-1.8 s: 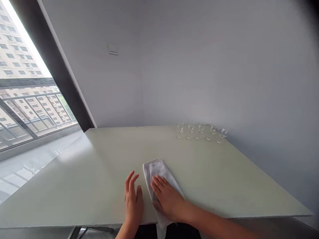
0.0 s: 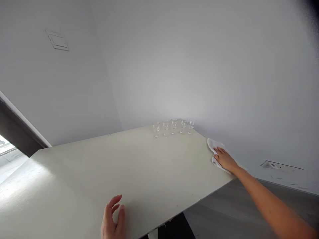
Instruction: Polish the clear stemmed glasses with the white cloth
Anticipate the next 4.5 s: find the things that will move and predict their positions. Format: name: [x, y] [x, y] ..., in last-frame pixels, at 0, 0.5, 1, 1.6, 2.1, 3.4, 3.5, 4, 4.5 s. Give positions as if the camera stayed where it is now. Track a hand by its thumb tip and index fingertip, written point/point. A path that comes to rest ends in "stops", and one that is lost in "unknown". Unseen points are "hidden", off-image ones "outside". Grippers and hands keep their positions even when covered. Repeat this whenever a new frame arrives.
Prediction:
white cloth: [219, 155] [191, 174] [180, 181] stops
clear stemmed glass: [157, 130] [157, 130] [157, 132] [147, 139] [113, 149] [57, 158] stops
clear stemmed glass: [165, 129] [165, 129] [165, 129] [165, 129] [165, 129] [165, 129] [165, 129] [166, 127] [131, 147]
left hand: [122, 205]/[120, 198] [123, 205]/[119, 198] [121, 204]/[118, 199] [131, 169]/[133, 163] [117, 155]/[118, 154] unknown
right hand: [214, 154]/[214, 149] [189, 181]/[185, 168] [159, 138]/[159, 136] [144, 147]/[144, 146] [136, 162]/[133, 161] [139, 159]/[137, 160] [146, 150]/[144, 149] [163, 131]/[164, 130] [134, 154]/[132, 148]

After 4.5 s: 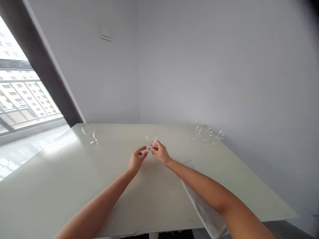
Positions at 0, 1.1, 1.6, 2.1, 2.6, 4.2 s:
clear stemmed glass: [152, 141] [81, 143] stops
clear stemmed glass: [197, 132] [197, 132] [199, 132] [189, 132] [139, 156] [68, 157]
clear stemmed glass: [208, 133] [208, 133] [208, 133] [208, 133] [208, 133] [194, 132]
left hand: [146, 152]/[146, 149] [88, 147]/[88, 147] unknown
right hand: [152, 148]/[151, 142] [198, 157]/[198, 149] [199, 141]/[200, 137] [184, 136]/[184, 135] [143, 170]/[139, 168] [187, 135]/[187, 134]

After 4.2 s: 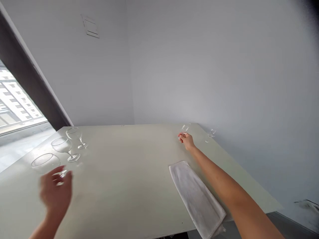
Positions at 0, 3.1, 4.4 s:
clear stemmed glass: [185, 131] [38, 179] [31, 184]
clear stemmed glass: [211, 135] [198, 135] outside
left hand: [81, 169]/[76, 165] [55, 182]/[55, 180] [16, 222]/[20, 219]
right hand: [179, 135]/[179, 134] [191, 140]/[190, 139] [172, 171]/[169, 169]

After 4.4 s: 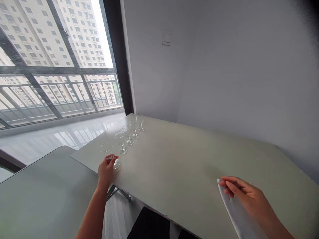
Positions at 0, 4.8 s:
white cloth: [239, 214] outside
left hand: [115, 157]/[114, 156] [138, 190]/[141, 191]
right hand: [226, 182]/[221, 179] outside/[268, 223]

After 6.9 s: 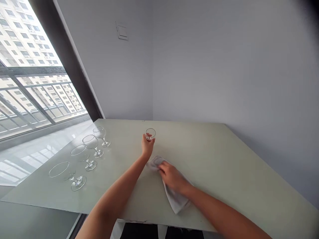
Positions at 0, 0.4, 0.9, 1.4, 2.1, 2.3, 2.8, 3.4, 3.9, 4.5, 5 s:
white cloth: [171, 186] [183, 154] [181, 160] [169, 171] [175, 171] [174, 169] [174, 173] [169, 169] [169, 170] [184, 144] [184, 166]
clear stemmed glass: [151, 135] [157, 143] [161, 144] [167, 150] [171, 157] [173, 154] [170, 157] [169, 155] [167, 162] [168, 150] [178, 161]
left hand: [154, 139]/[150, 136] [158, 145]/[155, 139] [161, 147]/[160, 139] [163, 152]/[166, 143] [171, 164]/[170, 150] [170, 159]/[170, 147] [165, 157]/[165, 155] [162, 155]/[165, 152] [161, 163]/[154, 169] [166, 155]/[164, 162] [172, 168]/[170, 170]
right hand: [159, 169]/[157, 170] [189, 146]/[187, 146] [186, 149]/[185, 152] [168, 162]/[166, 152] [173, 167]/[172, 166] [177, 159]/[174, 158] [173, 161]/[173, 163] [175, 154]/[174, 157] [174, 170]/[165, 168] [182, 155]/[176, 148] [187, 146]/[179, 156]

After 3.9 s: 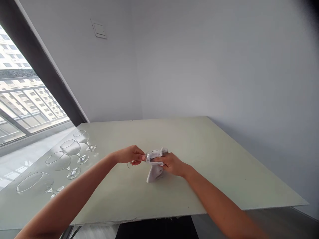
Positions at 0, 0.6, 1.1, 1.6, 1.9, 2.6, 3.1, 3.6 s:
white cloth: [156, 165] [168, 138] [170, 158] [163, 163] [159, 166] [162, 160] [149, 160] [156, 170]
clear stemmed glass: [151, 157] [153, 146] [163, 155] [154, 149] [154, 147] [141, 150] stops
left hand: [146, 158]/[140, 166] [153, 151]/[151, 158] [159, 163]/[157, 166] [150, 158]/[149, 161] [151, 155]/[152, 150] [144, 149]/[138, 143] [144, 149]/[145, 148] [142, 146]/[138, 142]
right hand: [161, 164]/[151, 163] [167, 149]/[160, 142] [171, 139]/[165, 150] unknown

